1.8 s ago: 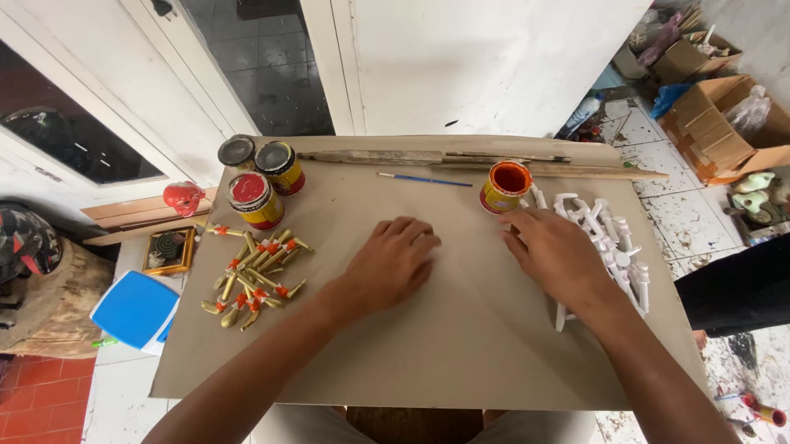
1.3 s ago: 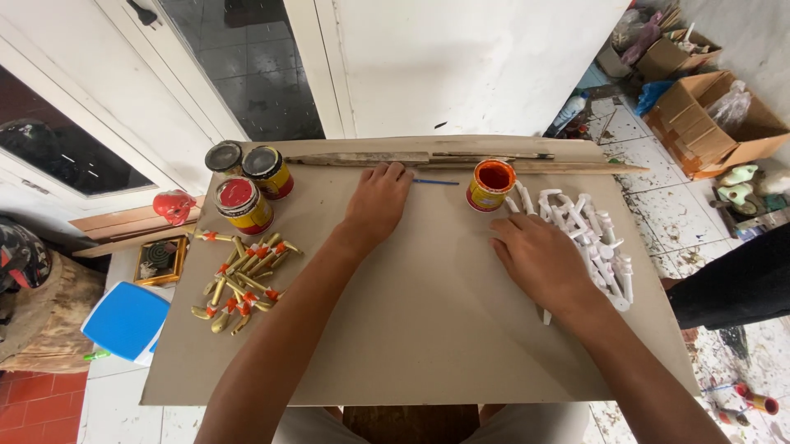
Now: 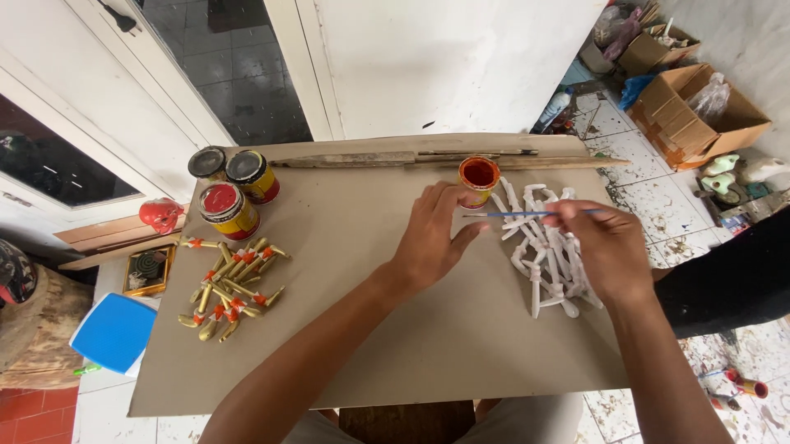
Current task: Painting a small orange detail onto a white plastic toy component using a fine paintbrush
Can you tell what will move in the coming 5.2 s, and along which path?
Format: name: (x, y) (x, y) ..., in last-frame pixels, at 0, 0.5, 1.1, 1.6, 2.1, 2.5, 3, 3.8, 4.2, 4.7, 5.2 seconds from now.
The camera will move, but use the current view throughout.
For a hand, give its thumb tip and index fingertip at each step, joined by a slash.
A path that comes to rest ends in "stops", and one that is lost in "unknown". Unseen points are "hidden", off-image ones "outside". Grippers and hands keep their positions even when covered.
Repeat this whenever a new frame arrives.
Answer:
blue fine paintbrush: (533, 213) (593, 204) (581, 189) (495, 186) (503, 141) (481, 153) (459, 170) (518, 178) (493, 186) (486, 184) (472, 188)
open can of orange paint: (478, 180) (478, 180) (478, 180) (478, 180) (478, 180) (456, 195) (437, 208) stops
white plastic toy leg: hidden hidden (463, 235) (394, 209) (392, 196) (393, 214) (391, 216) (383, 218) (388, 223) stops
left hand: (485, 223)/(475, 200) (517, 232)/(516, 221) (445, 236)/(474, 224) (381, 208)/(393, 200) (375, 208)/(387, 199) (384, 219)/(383, 200) (389, 232)/(391, 222) (388, 243)/(377, 234) (390, 247)/(381, 237) stops
right hand: (560, 208)/(551, 204) (636, 194)/(620, 201) (597, 189)/(601, 192) (521, 157)/(495, 175) (478, 177)/(485, 146) (451, 210)/(464, 153) (431, 229)/(439, 166) (505, 174)/(496, 182) (478, 183)/(464, 184) (466, 185)/(464, 188) (454, 189)/(451, 192)

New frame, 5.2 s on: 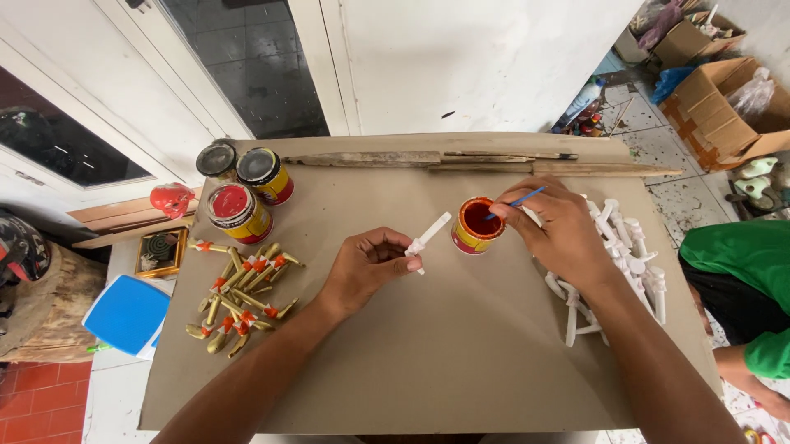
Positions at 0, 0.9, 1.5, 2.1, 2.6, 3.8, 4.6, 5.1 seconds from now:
blue fine paintbrush: (516, 202) (550, 186) (552, 196) stops
right hand: (498, 205)/(495, 209) (543, 183)/(534, 187) (546, 196)/(538, 196) (549, 194)/(541, 193) (549, 198)/(542, 198) stops

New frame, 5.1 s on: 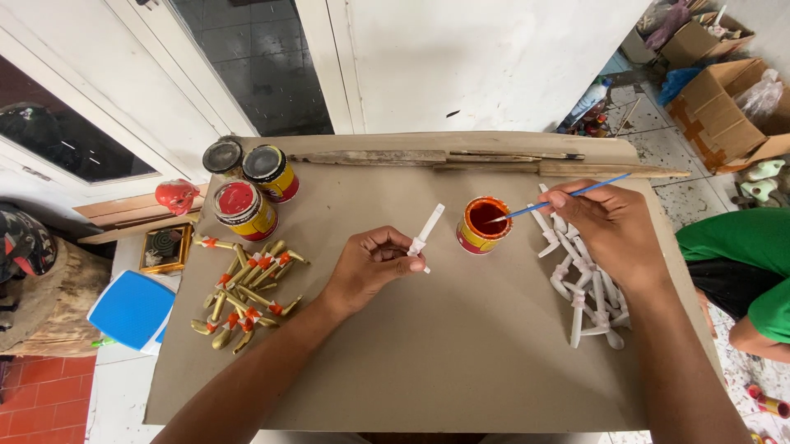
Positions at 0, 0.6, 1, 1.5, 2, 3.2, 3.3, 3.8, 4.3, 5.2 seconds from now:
blue fine paintbrush: (558, 197) (559, 198) (586, 190) (597, 187) (589, 190) (529, 216) stops
white plastic toy leg: (422, 237) (423, 237) (425, 238) (432, 246) (425, 263) (433, 252) (435, 252) (434, 251) (430, 243) (399, 254)
left hand: (423, 267)/(415, 255) (423, 265)/(414, 255) (421, 260)/(418, 250) (413, 249)/(420, 244) (409, 255)/(421, 253) (419, 262)/(421, 248) stops
right hand: (553, 200)/(545, 197) (554, 196)/(545, 197) (582, 182)/(573, 185) (602, 176)/(588, 183) (590, 181)/(579, 185) (512, 215)/(507, 219) stops

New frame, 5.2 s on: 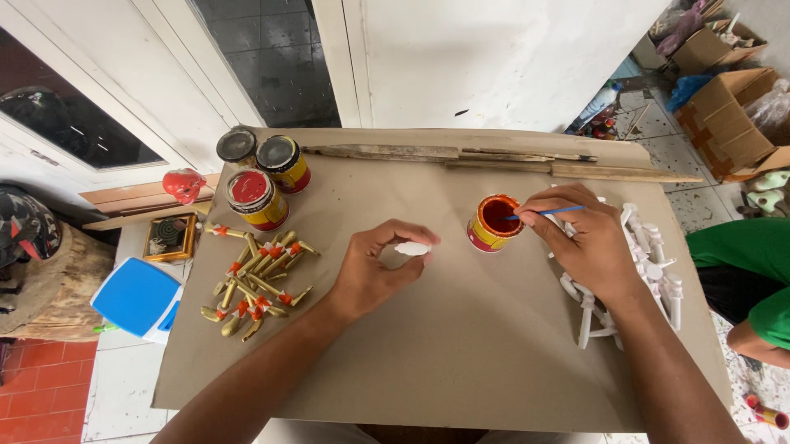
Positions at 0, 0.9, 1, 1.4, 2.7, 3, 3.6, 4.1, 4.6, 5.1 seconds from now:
blue fine paintbrush: (544, 213) (544, 213) (542, 217) (538, 221) (551, 216) (565, 213) (569, 208) (567, 205) (576, 203) (548, 237)
white plastic toy leg: (412, 248) (428, 232) stops
left hand: (434, 258)/(436, 242) (418, 245)/(425, 216) (418, 243)/(426, 219) (424, 250)/(427, 229) (430, 255)/(428, 237) stops
right hand: (525, 213)/(525, 216) (525, 211)/(523, 215) (520, 214)/(517, 219) (513, 219)/(511, 221) (536, 217)/(534, 215) (550, 214)/(541, 213) (554, 205)/(547, 207) (555, 205)/(548, 205) (568, 204)/(558, 204) (531, 244)/(536, 232)

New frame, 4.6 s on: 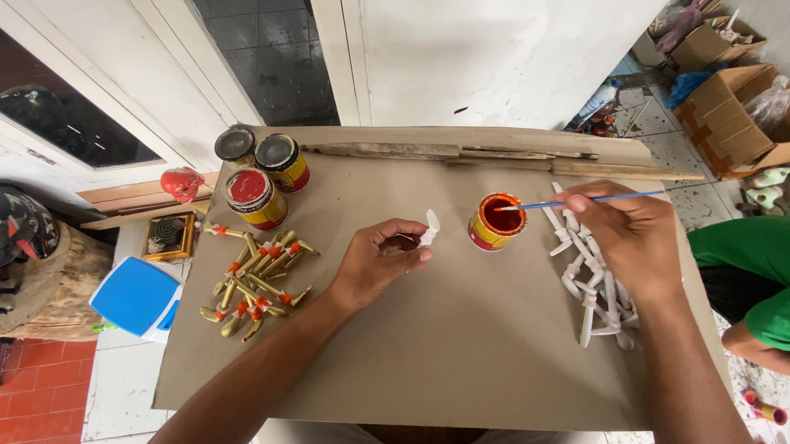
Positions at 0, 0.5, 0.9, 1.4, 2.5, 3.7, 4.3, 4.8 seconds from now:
blue fine paintbrush: (579, 201) (551, 236) (538, 246) (588, 211) (536, 252) (528, 250) stops
right hand: (571, 202)/(561, 202) (534, 243)/(539, 231) (523, 255)/(527, 243) (568, 215)/(577, 206) (513, 262)/(519, 250) (506, 255)/(509, 250) stops

